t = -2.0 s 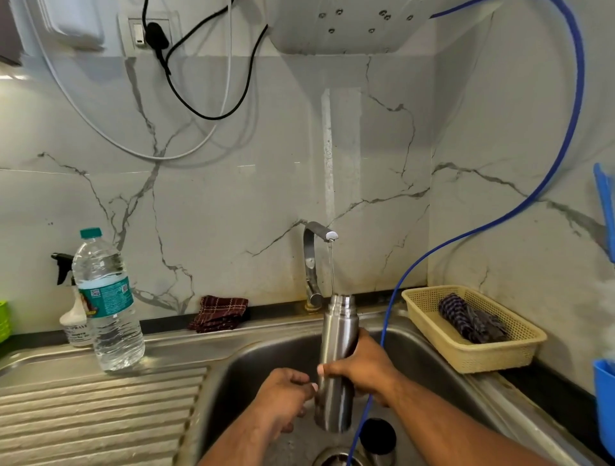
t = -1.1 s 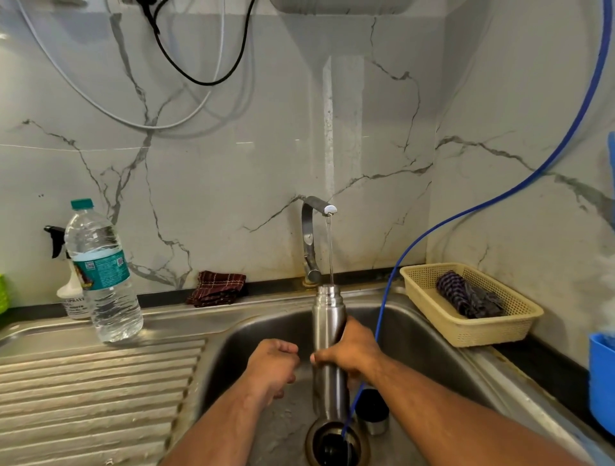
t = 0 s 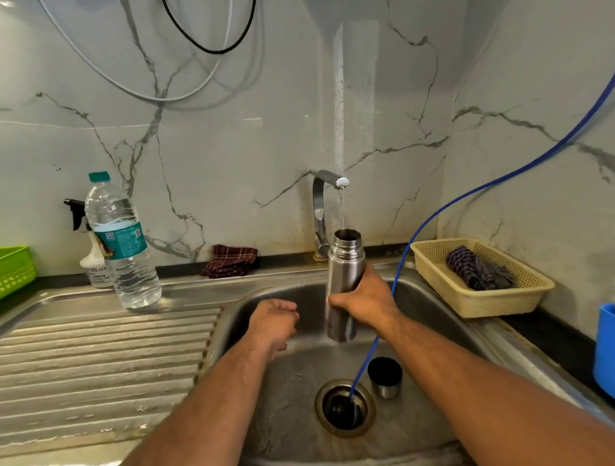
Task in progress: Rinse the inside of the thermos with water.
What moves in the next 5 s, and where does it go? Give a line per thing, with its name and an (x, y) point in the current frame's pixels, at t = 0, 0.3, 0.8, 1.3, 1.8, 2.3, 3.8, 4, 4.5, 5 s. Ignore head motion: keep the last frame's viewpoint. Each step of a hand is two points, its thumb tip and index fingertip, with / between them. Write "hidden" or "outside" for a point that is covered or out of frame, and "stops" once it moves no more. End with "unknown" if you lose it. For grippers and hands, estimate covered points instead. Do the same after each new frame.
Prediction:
stainless steel thermos: (344, 286) (344, 304) (337, 297) (330, 277) (307, 281) (332, 301) outside outside outside outside
left hand: (295, 313)/(299, 305) (286, 312)/(292, 303) (295, 316)/(301, 307) (303, 292)/(329, 333) (277, 244)/(252, 248) (355, 272)/(319, 227) outside outside outside outside
right hand: (326, 302)/(346, 269) (326, 320)/(342, 282) (322, 315)/(335, 279) (311, 290)/(331, 258) (348, 284)/(341, 291) (338, 310)/(328, 327) (214, 384)/(206, 369) (221, 372)/(216, 360) (236, 368)/(232, 357) (245, 367)/(244, 363)

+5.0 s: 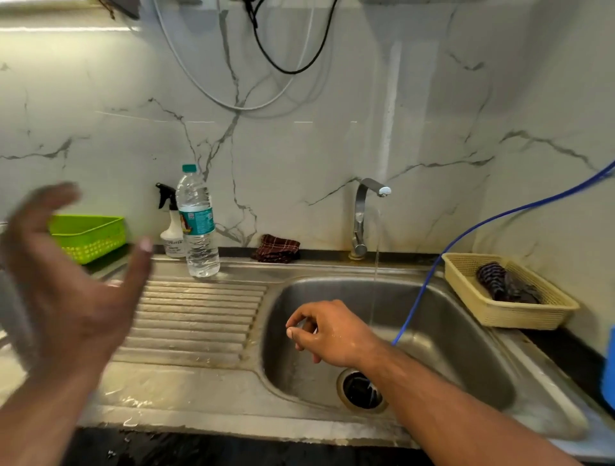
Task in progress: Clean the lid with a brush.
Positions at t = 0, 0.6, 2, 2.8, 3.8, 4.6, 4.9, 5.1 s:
steel thermos lid with black interior: hidden hidden (397, 370) (376, 281) (374, 275) (367, 287) (362, 289) (365, 298)
left hand: (145, 234)/(91, 200) (350, 305)/(344, 287) (359, 328)/(359, 318) (357, 319)/(356, 308) (366, 322)/(353, 289) (382, 303)/(369, 275) (378, 301)/(362, 281) (380, 317)/(366, 293)
right hand: (289, 329)/(288, 327) (344, 337)/(347, 343) (411, 386)/(405, 366) (384, 286)/(372, 299) (361, 291)/(373, 262) (375, 285)/(357, 308) (385, 282)/(382, 284) (381, 296)/(377, 293)

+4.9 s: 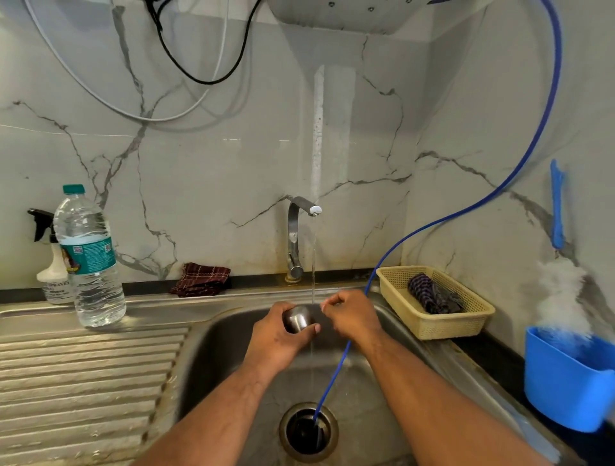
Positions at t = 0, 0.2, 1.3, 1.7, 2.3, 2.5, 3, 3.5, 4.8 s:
steel thermos lid with black interior: (299, 319) (303, 329) (316, 335) (316, 335) (314, 333) (314, 331) (281, 317) (275, 320) (275, 323)
blue and white bottle brush: (561, 279) (561, 279) (584, 242) (599, 209) outside outside (372, 302) (354, 321) (340, 318)
left hand: (318, 329)/(299, 308) (321, 346)/(305, 320) (337, 351)/(318, 320) (336, 353)/(319, 321) (335, 351)/(317, 321) (334, 348)/(316, 320) (306, 333)/(289, 305) (295, 338)/(287, 313) (267, 291)/(288, 300)
right hand: (323, 306)/(321, 309) (321, 322)/(316, 320) (607, 263)/(552, 256) (613, 232)/(562, 222) outside/(576, 232) outside/(579, 211) (346, 311)/(339, 286) (345, 328)/(315, 306) (325, 326)/(303, 301)

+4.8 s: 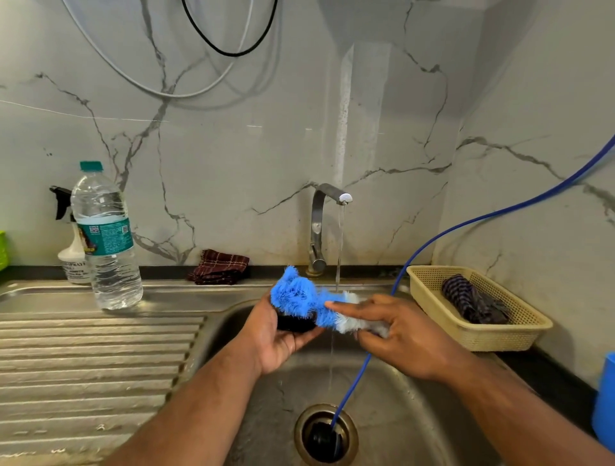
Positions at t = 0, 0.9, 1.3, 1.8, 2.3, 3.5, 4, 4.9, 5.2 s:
steel thermos lid with black interior: (295, 321) (295, 308) (301, 301) (309, 302) (295, 290) (301, 303) (295, 312) (296, 303) (290, 308)
blue and white bottle brush: (370, 322) (388, 315) (394, 308) (402, 311) (383, 313) (383, 317) (379, 322) (381, 322) (375, 327)
left hand: (288, 285)/(310, 297) (285, 282)/(312, 294) (295, 271)/(316, 283) (298, 283)/(317, 290) (268, 263)/(305, 279) (276, 260)/(306, 276) (294, 291)/(302, 296) (291, 291)/(302, 297) (288, 285)/(306, 297)
right hand: (353, 329)/(329, 300) (369, 326)/(353, 298) (373, 320)/(358, 290) (379, 319)/(364, 293) (361, 311)/(349, 281) (361, 313)/(345, 283) (358, 319)/(342, 289) (362, 315)/(349, 290) (357, 324)/(341, 295)

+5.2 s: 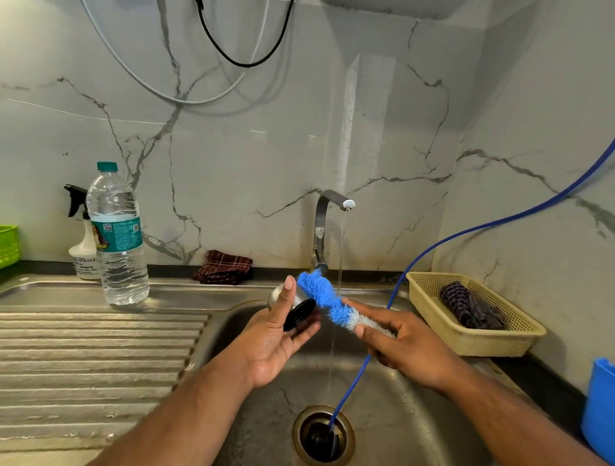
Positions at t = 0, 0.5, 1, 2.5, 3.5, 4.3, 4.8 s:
steel thermos lid with black interior: (293, 307) (287, 305) (289, 312) (288, 305) (292, 310) (278, 303) (270, 298)
blue and white bottle brush: (375, 328) (372, 327) (374, 329) (380, 323) (386, 331) (375, 336) (387, 318)
left hand: (292, 285)/(308, 298) (293, 289)/(308, 297) (283, 284)/(305, 307) (325, 320)/(302, 295) (325, 331)/(311, 296) (330, 338)/(326, 311) (260, 272)/(278, 291)
right hand: (357, 324)/(343, 296) (354, 327)/(340, 297) (354, 327)/(340, 297) (360, 324)/(347, 294) (367, 336)/(346, 306) (352, 342)/(334, 306) (364, 326)/(353, 275)

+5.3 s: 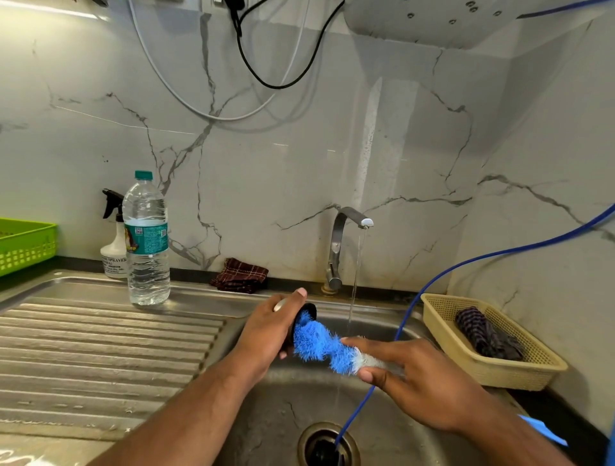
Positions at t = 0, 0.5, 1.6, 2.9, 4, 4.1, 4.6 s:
steel thermos lid with black interior: (298, 319) (304, 319) (314, 335) (317, 355) (307, 348) (301, 349) (300, 347)
blue and white bottle brush: (386, 368) (397, 384) (403, 356) (407, 372) (403, 367) (394, 362) (394, 361)
left hand: (301, 286)/(304, 302) (310, 291)/(315, 311) (319, 308)/(326, 340) (327, 336)/(331, 335) (311, 302)/(317, 316) (310, 312)/(317, 351) (310, 311)/(319, 352)
right hand: (357, 371)/(341, 331) (374, 349)/(366, 371) (364, 352)/(352, 315) (368, 357)/(360, 336) (361, 361)/(349, 330) (360, 363)/(343, 328) (361, 363)/(344, 327)

